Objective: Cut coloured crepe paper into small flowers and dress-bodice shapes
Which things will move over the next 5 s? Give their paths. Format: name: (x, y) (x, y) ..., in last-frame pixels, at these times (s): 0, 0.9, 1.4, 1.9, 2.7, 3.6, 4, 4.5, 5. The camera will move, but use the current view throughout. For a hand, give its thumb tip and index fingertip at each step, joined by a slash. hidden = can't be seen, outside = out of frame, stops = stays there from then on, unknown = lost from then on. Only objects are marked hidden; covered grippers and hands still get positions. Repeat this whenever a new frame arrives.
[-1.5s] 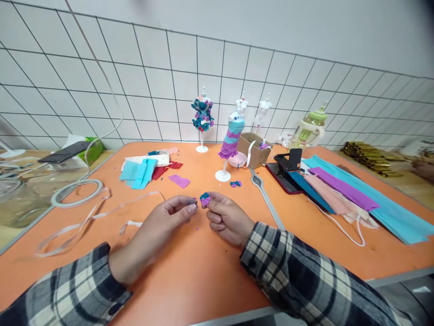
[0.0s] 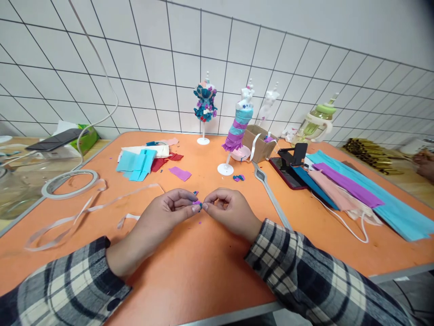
left hand: (203, 207)/(196, 201) (204, 209)/(196, 197) (202, 204)/(196, 203) (204, 208)/(197, 202) (203, 213)/(201, 218) (203, 213)/(201, 219) (203, 209)/(202, 211) (204, 213)/(200, 219) (201, 213)/(199, 219)

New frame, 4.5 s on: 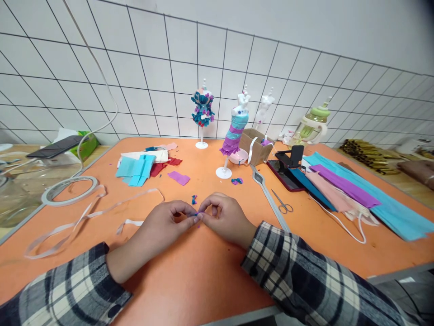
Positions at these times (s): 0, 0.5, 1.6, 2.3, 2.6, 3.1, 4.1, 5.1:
teal and purple crepe paper flower: (197, 216) (197, 214) (196, 215) (196, 215) (192, 212) (189, 211) stops
small metal scissors: (283, 204) (283, 204) (283, 204) (279, 201) (278, 202) (239, 204) hidden (233, 205)
left hand: (202, 217)/(198, 223) (200, 217)/(198, 223) (198, 217)/(196, 221) (199, 217)/(194, 220) (194, 214)/(190, 216) (191, 213)/(188, 215) (192, 213)/(188, 216) (191, 214)/(193, 217)
right hand: (200, 216)/(200, 214) (201, 214)/(201, 213) (201, 218)/(199, 219) (282, 202)/(286, 199) (280, 208)/(281, 204) (243, 206)/(241, 202) (205, 198)/(204, 187) (195, 210)/(195, 209)

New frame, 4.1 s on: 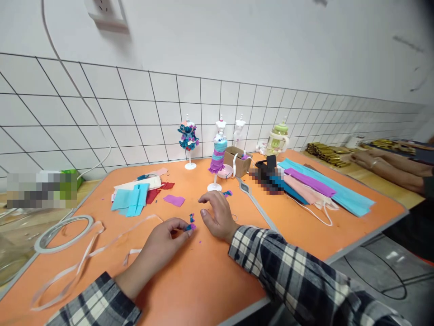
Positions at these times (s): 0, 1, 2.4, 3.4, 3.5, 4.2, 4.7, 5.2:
teal and purple crepe paper flower: (191, 227) (193, 227) (193, 229) (198, 218) (214, 194) (222, 193) (221, 197) (221, 197)
teal and purple crepe paper flower: (192, 217) (192, 217) (192, 217) (192, 217) (192, 217) (194, 219) (196, 220) (200, 225)
left hand: (194, 230)/(191, 234) (194, 231)/(195, 234) (196, 231)/(195, 241) (192, 227)/(192, 224) (191, 226)/(191, 225) (190, 222)/(197, 216) (195, 220)/(196, 221) (198, 224)/(200, 227)
right hand: (204, 214)/(202, 205) (196, 227)/(196, 226) (196, 230)/(196, 226) (203, 213)/(203, 213) (215, 197)/(214, 197) (227, 189)/(226, 189) (201, 220)/(198, 214) (201, 220)/(202, 220)

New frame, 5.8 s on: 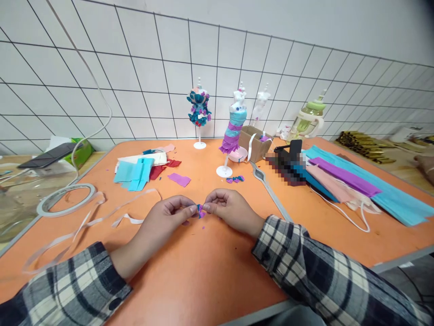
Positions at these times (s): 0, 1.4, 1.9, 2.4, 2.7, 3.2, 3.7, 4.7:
left hand: (199, 209)/(197, 213) (198, 207)/(196, 198) (198, 204)/(191, 201) (201, 214)/(199, 216) (200, 212)/(199, 216) (202, 217)/(200, 221) (204, 220)/(200, 227) (198, 214)/(197, 219)
right hand: (200, 209)/(205, 208) (199, 212)/(201, 215) (193, 216)/(198, 216) (201, 211)/(205, 213) (200, 213)/(201, 211) (201, 218)/(204, 215) stops

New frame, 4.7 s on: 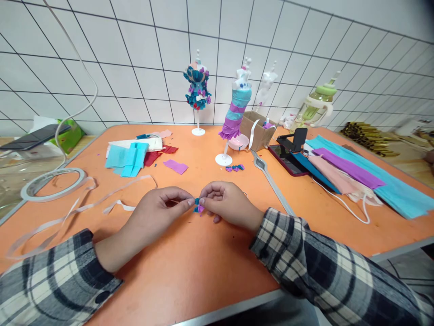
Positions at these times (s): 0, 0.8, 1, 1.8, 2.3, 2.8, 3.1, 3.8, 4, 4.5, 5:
teal and purple crepe paper flower: (199, 206) (202, 214) (202, 212) (200, 211) (201, 211) (200, 212) (198, 210) (196, 190) (193, 192) (194, 195) (195, 200)
left hand: (194, 202)/(194, 207) (202, 216)/(197, 211) (199, 212)/(198, 209) (191, 210)/(194, 211) (192, 209)/(193, 211) (191, 209)/(193, 211) (189, 194)/(188, 196) (194, 195)/(194, 192) (194, 196)/(192, 193) (193, 198)/(188, 194) (197, 200)/(189, 184)
right hand: (199, 205)/(200, 203) (205, 210)/(204, 212) (206, 209)/(205, 211) (205, 208)/(203, 209) (202, 206)/(202, 209) (206, 208)/(206, 211) (205, 206)/(201, 207) (197, 191)/(200, 190) (198, 192)/(201, 190) (199, 199)/(200, 198) (201, 195)/(201, 199)

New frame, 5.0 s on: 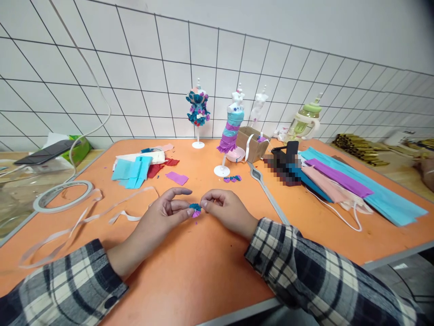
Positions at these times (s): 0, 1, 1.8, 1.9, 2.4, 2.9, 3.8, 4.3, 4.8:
left hand: (197, 209)/(190, 194) (199, 217)/(196, 222) (200, 216)/(199, 217) (199, 214)/(198, 216) (198, 215)/(197, 218) (195, 212)/(196, 215) (195, 208)/(193, 207) (195, 207)/(192, 209) (195, 209)/(193, 211)
right hand: (200, 204)/(200, 209) (197, 214)/(199, 211) (198, 208)/(201, 210) (197, 208)/(201, 210) (199, 211)/(201, 212) (200, 206)/(202, 205) (197, 209)/(200, 208) (195, 209)/(197, 208) (198, 207)/(198, 207)

